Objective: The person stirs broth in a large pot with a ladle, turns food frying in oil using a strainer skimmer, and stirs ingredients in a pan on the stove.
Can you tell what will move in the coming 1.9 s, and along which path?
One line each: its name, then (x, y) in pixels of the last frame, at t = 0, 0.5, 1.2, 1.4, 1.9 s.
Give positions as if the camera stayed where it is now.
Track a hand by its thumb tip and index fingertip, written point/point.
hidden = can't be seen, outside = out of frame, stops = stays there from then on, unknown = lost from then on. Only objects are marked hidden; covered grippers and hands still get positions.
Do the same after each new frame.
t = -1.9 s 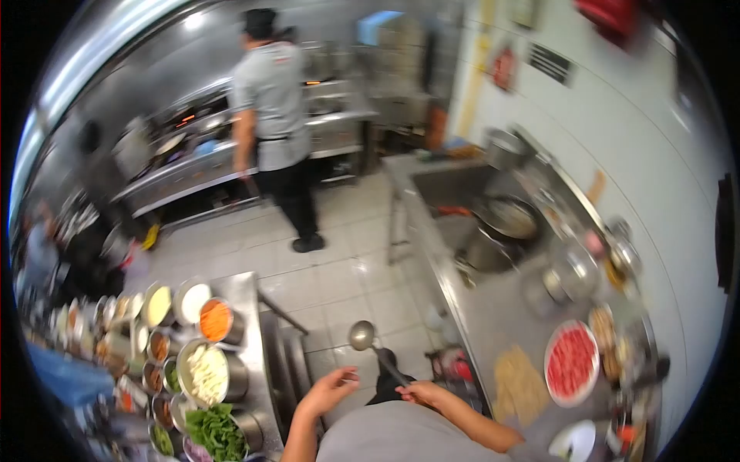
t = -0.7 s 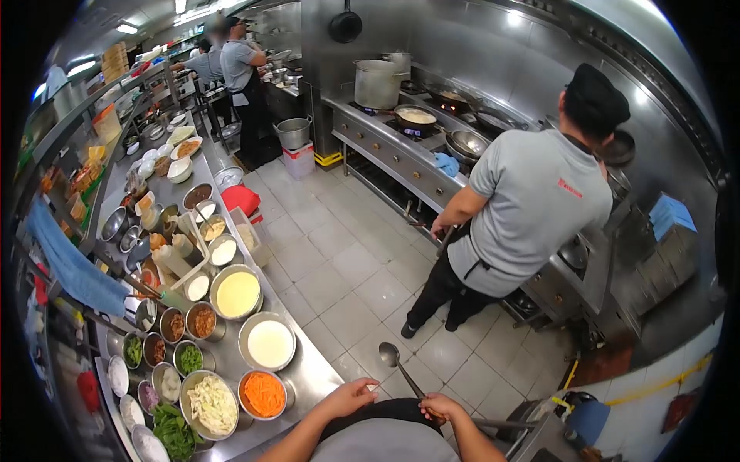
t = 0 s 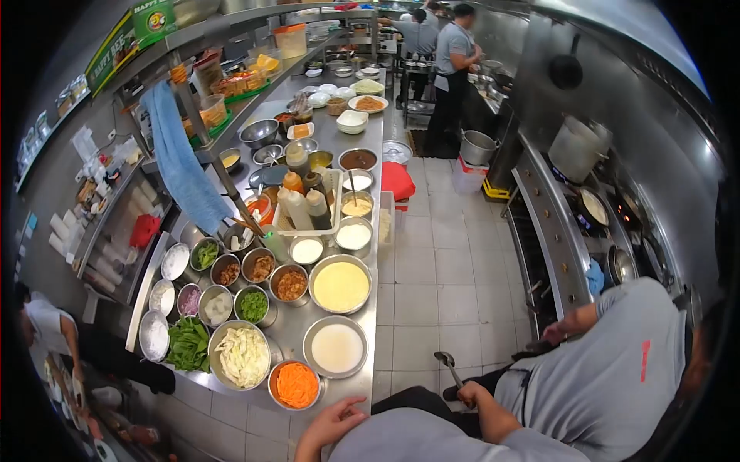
metal ladle with wooden handle: (456, 377) (476, 336) (496, 285) (503, 250) (523, 161)
left hand: (362, 415)/(364, 398) (403, 329)/(396, 317) (488, 249)/(489, 245) (495, 232)/(499, 228) (478, 167)/(483, 166)
right hand: (465, 402)/(462, 399) (467, 365)/(468, 368) (498, 308)/(499, 309) (506, 276)/(507, 277) (523, 185)/(523, 187)

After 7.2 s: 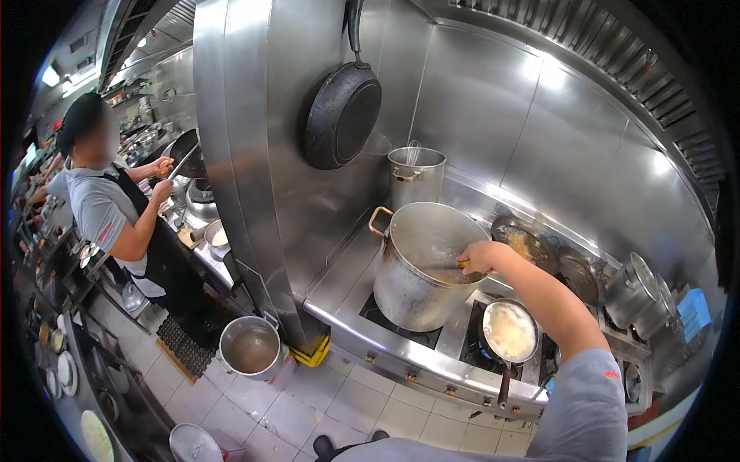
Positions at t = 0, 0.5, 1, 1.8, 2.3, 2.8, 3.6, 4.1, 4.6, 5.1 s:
metal ladle with wooden handle: hidden (456, 270) (450, 278) (469, 278) (435, 260) (458, 273) (452, 269) (438, 270) (463, 258) (452, 267)

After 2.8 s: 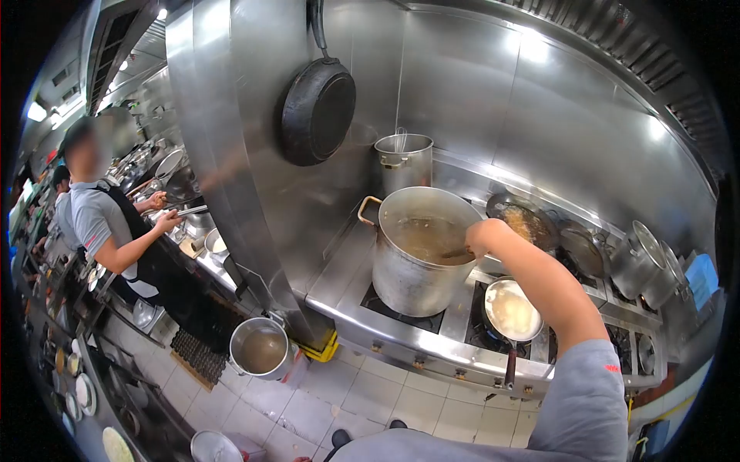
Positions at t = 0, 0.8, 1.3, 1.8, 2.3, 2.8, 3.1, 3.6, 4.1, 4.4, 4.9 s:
metal ladle with wooden handle: (451, 254) (440, 251) (425, 253) (451, 238) (441, 249) (429, 232) (445, 241) (451, 255) (427, 241) (448, 242) (461, 256)
left hand: (309, 457)/(312, 457) (307, 449)/(305, 447) (314, 456)/(318, 460) (310, 449)/(309, 447) (306, 454)/(308, 453) (313, 447)/(314, 446) (314, 443)/(312, 442) stops
right hand: (482, 256)/(475, 246) (478, 188)/(478, 205) (458, 235)/(457, 247) (456, 195)/(456, 208) (483, 192)/(480, 202) (460, 204)/(456, 218) (477, 197)/(475, 211) (475, 204)/(474, 220) (448, 224)/(447, 237) (472, 212)/(470, 225) (485, 208)/(484, 218)

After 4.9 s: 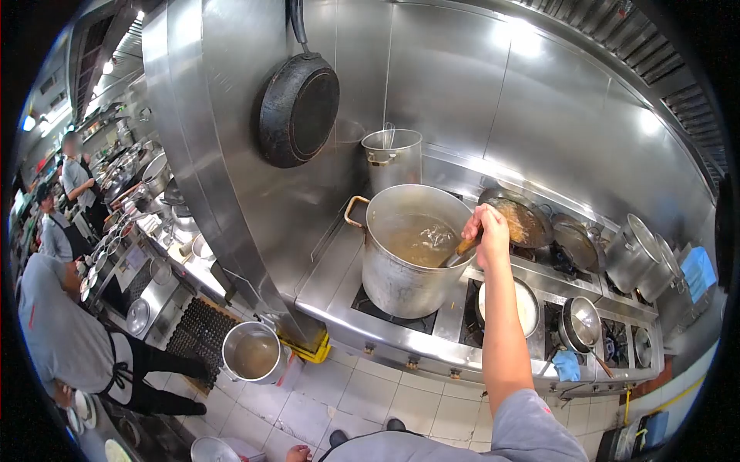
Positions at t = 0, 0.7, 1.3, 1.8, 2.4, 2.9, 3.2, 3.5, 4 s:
metal ladle with wooden handle: (452, 260) (432, 240) (438, 262) (437, 251) (449, 262) (437, 249) (450, 256) (449, 257) (426, 246)
right hand: (477, 209)/(476, 220) (454, 211)/(450, 225) (466, 229)/(464, 242) (456, 237)/(451, 247) (468, 222)/(465, 236) (462, 230)/(458, 242) (459, 215)/(458, 230) (471, 199)/(470, 212) (464, 219)/(459, 232)

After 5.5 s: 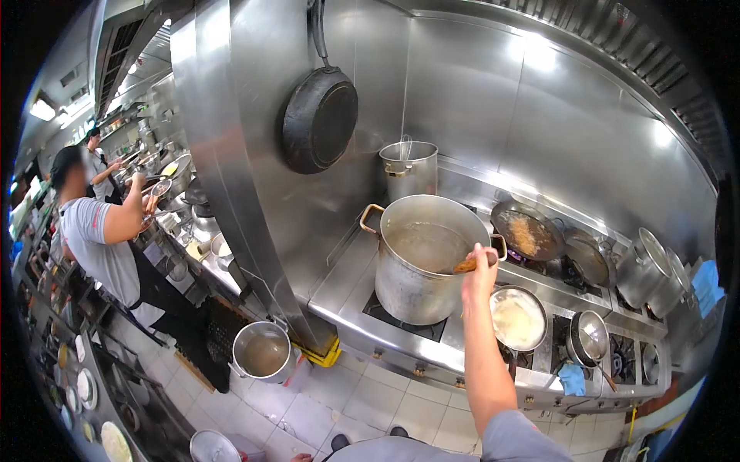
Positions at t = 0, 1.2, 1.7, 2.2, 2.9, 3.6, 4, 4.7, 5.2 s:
metal ladle with wooden handle: (449, 271) (451, 277) (450, 282) (444, 257) (450, 272) (432, 265) (439, 263) (474, 271) (458, 262)
left hand: (310, 457)/(312, 457) (295, 443)/(297, 443) (301, 441)/(300, 440) (313, 451)/(312, 449) (311, 450)/(310, 448) (301, 455)/(304, 457) (302, 443)/(300, 441) unknown
right hand: (478, 243)/(481, 250) (475, 336)/(486, 334) (449, 370)/(451, 365) (424, 250)/(438, 249) (485, 246)/(482, 253) (463, 266)/(466, 271) (469, 260)/(474, 267) (517, 312)/(529, 313) (468, 319)/(470, 314)

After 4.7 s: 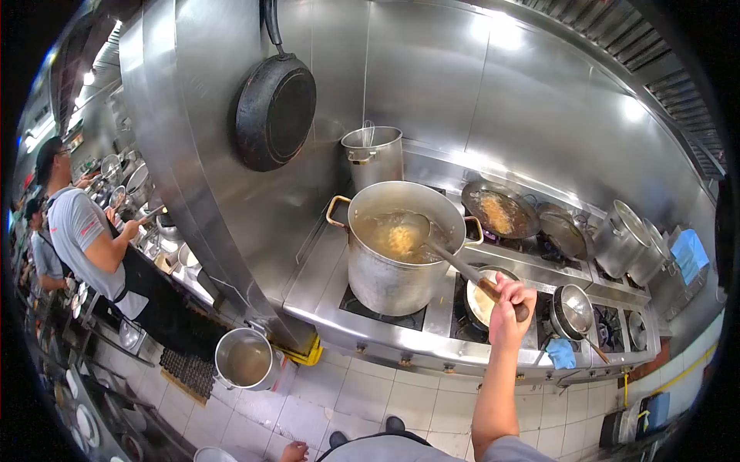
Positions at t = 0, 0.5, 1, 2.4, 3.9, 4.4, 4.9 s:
metal ladle with wooden handle: (454, 261) (435, 252) (435, 246) (444, 258) hidden (427, 257) (449, 258)
right hand: (504, 300)/(516, 300) (452, 311)/(454, 306) (424, 203)/(427, 206) (501, 280)/(511, 273) unknown

